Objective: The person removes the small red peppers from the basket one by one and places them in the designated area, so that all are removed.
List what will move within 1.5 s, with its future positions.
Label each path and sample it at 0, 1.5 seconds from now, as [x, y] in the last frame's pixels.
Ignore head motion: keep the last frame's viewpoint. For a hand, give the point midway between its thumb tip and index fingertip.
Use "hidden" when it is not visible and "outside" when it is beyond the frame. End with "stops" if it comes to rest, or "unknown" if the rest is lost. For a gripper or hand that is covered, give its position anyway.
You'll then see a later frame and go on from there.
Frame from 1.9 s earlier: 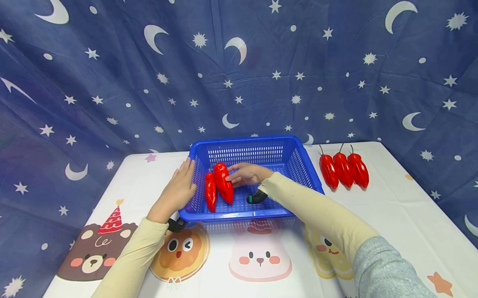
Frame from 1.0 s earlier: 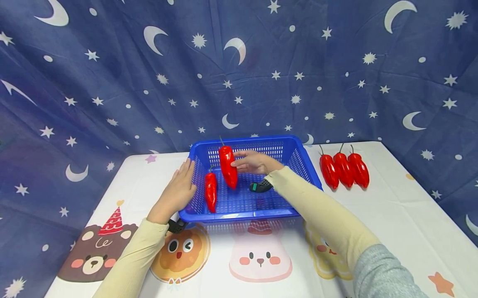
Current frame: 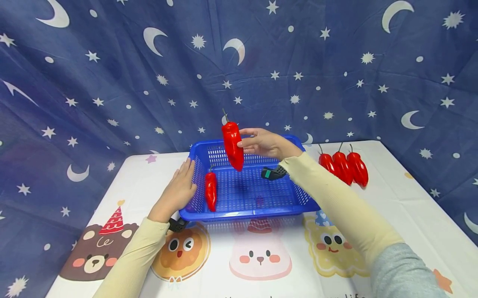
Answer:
small red pepper: [233, 145] [332, 135]
right hand: [236, 138] [337, 128]

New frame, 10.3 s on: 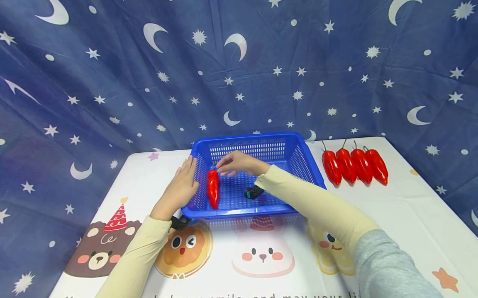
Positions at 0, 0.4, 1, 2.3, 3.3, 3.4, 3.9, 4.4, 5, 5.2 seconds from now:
small red pepper: [214, 188] [214, 188] [212, 189] [211, 188] [211, 185] [211, 185] [209, 180] [211, 171] [222, 163] [228, 161]
right hand: [217, 170] [218, 174] [215, 182] [210, 182] [211, 178] [211, 179] [208, 173] [210, 163] [222, 156] [227, 153]

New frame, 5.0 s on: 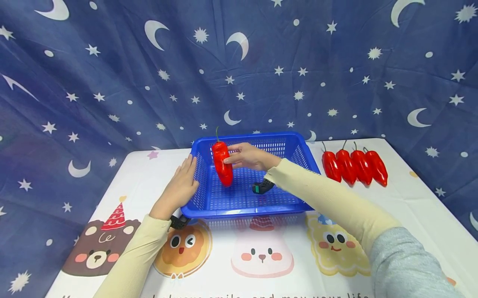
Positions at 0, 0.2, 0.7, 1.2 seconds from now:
small red pepper: [223, 163] [228, 161] [248, 155] [272, 150]
right hand: [223, 156] [228, 153] [247, 147] [273, 141]

